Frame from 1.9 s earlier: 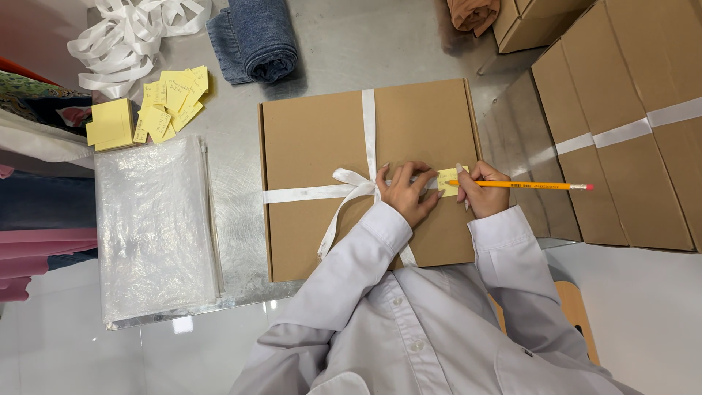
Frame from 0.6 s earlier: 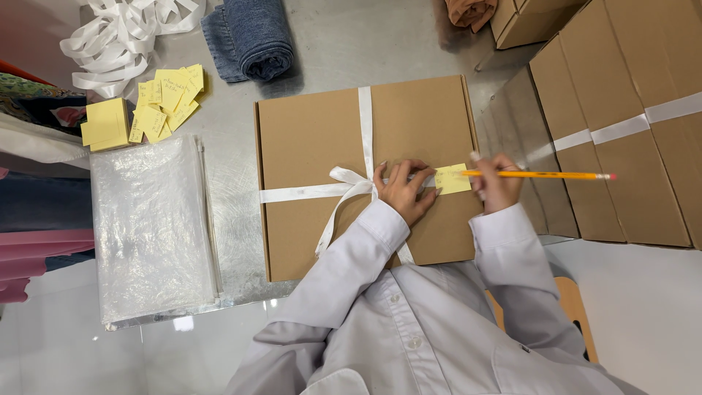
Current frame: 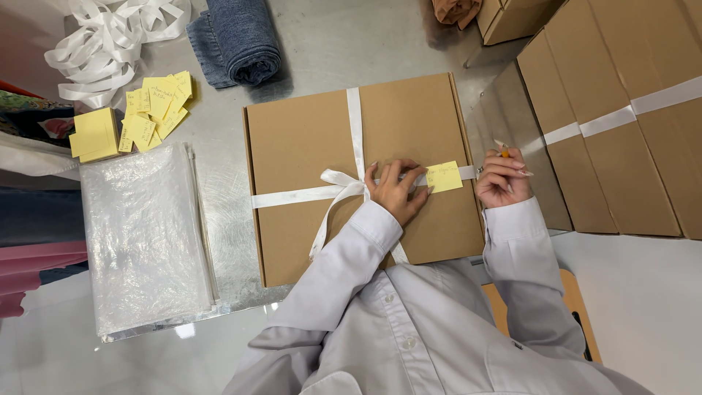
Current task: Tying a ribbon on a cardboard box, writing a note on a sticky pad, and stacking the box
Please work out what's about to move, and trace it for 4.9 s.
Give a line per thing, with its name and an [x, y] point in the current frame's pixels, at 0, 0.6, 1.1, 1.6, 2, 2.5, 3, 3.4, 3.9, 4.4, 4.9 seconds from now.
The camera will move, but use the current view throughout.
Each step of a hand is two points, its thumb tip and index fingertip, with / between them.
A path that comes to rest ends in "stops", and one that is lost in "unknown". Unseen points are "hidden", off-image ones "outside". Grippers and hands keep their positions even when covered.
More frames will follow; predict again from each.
yellow pencil: [506, 155] [529, 168] [513, 176] [506, 179] [508, 177] [509, 178] [513, 177] [513, 178] [522, 179] stops
right hand: [509, 145]/[510, 156] [484, 152]/[493, 166] [448, 167]/[462, 179] [444, 168]/[459, 181] [446, 168]/[461, 182] [449, 165]/[462, 179] [454, 168]/[467, 181] [457, 169]/[468, 181] [465, 161]/[476, 176] stops

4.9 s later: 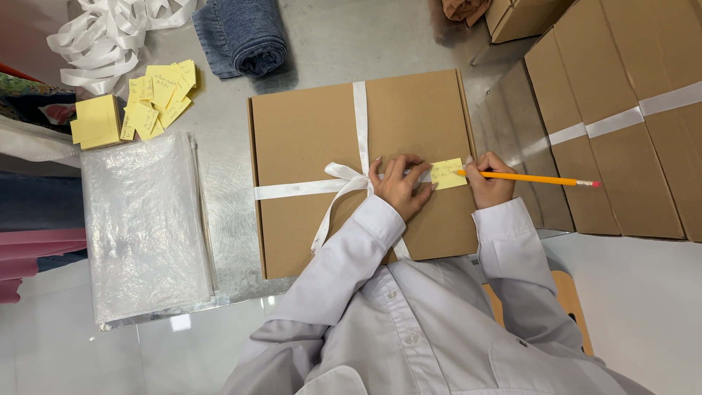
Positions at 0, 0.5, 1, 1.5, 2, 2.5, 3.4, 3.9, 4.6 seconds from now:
yellow pencil: [526, 178] [539, 183] [503, 177] [374, 133] [266, 149] [192, 85] [185, 95] stops
left hand: [431, 187]/[427, 169] [431, 188]/[426, 169] [397, 177]/[394, 163] [390, 188]/[388, 183] [257, 180]/[250, 173] [216, 110]/[211, 115] [345, 148]/[344, 141] [441, 198]/[439, 158] [446, 192]/[443, 159]
right hand: [472, 160]/[481, 176] [480, 158]/[490, 173] [479, 126]/[468, 129] [386, 134]/[386, 89] [274, 161]/[262, 117] [305, 210]/[303, 179] [458, 184]/[471, 156] [465, 197]/[477, 161] [472, 183]/[478, 159]

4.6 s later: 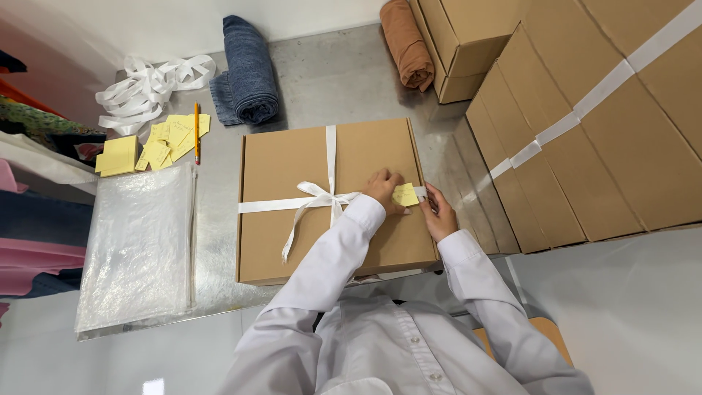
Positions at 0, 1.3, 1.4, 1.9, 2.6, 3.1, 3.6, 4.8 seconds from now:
cardboard box tied with white ribbon: [332, 197] [332, 197] [332, 197] [332, 197] [332, 197] [332, 197] [335, 196] outside
yellow sticky note: [405, 195] [405, 198] [405, 199] [405, 200] [404, 196] [403, 195] [397, 195] outside
left hand: [405, 211]/[401, 184] [404, 190]/[405, 184] [405, 190]/[405, 185] [402, 189]/[402, 183] [400, 204]/[396, 185] [400, 202]/[395, 182] [264, 219]/[237, 208] [161, 68]/[189, 37]
right hand: [421, 198]/[426, 181] [423, 198]/[427, 182] [423, 199]/[427, 183] [422, 202]/[426, 185] [405, 189]/[425, 162] [404, 197]/[426, 172] [404, 213]/[421, 197] [616, 72]/[592, 63]

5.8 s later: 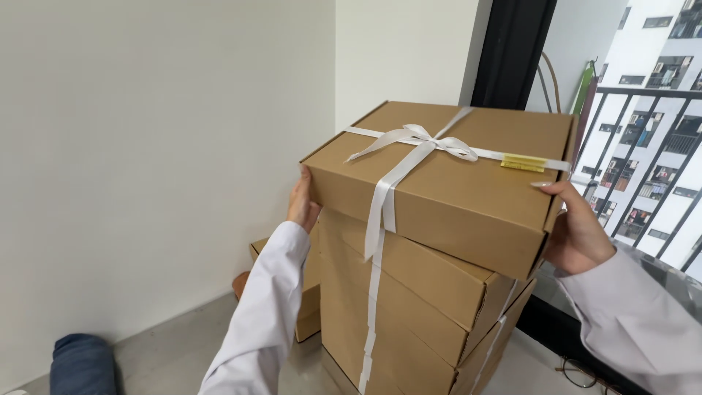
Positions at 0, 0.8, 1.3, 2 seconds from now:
cardboard box tied with white ribbon: [433, 170] [430, 143] [427, 138] [433, 143]
yellow sticky note: [523, 163] [508, 106] [504, 104] [503, 113]
left hand: [302, 167]/[320, 167] [312, 137]/[321, 150] [309, 136]/[319, 138] [315, 149]/[325, 152]
right hand: [541, 186]/[522, 181] [542, 133]/[522, 156] [503, 173]/[535, 146] [487, 196]/[529, 151]

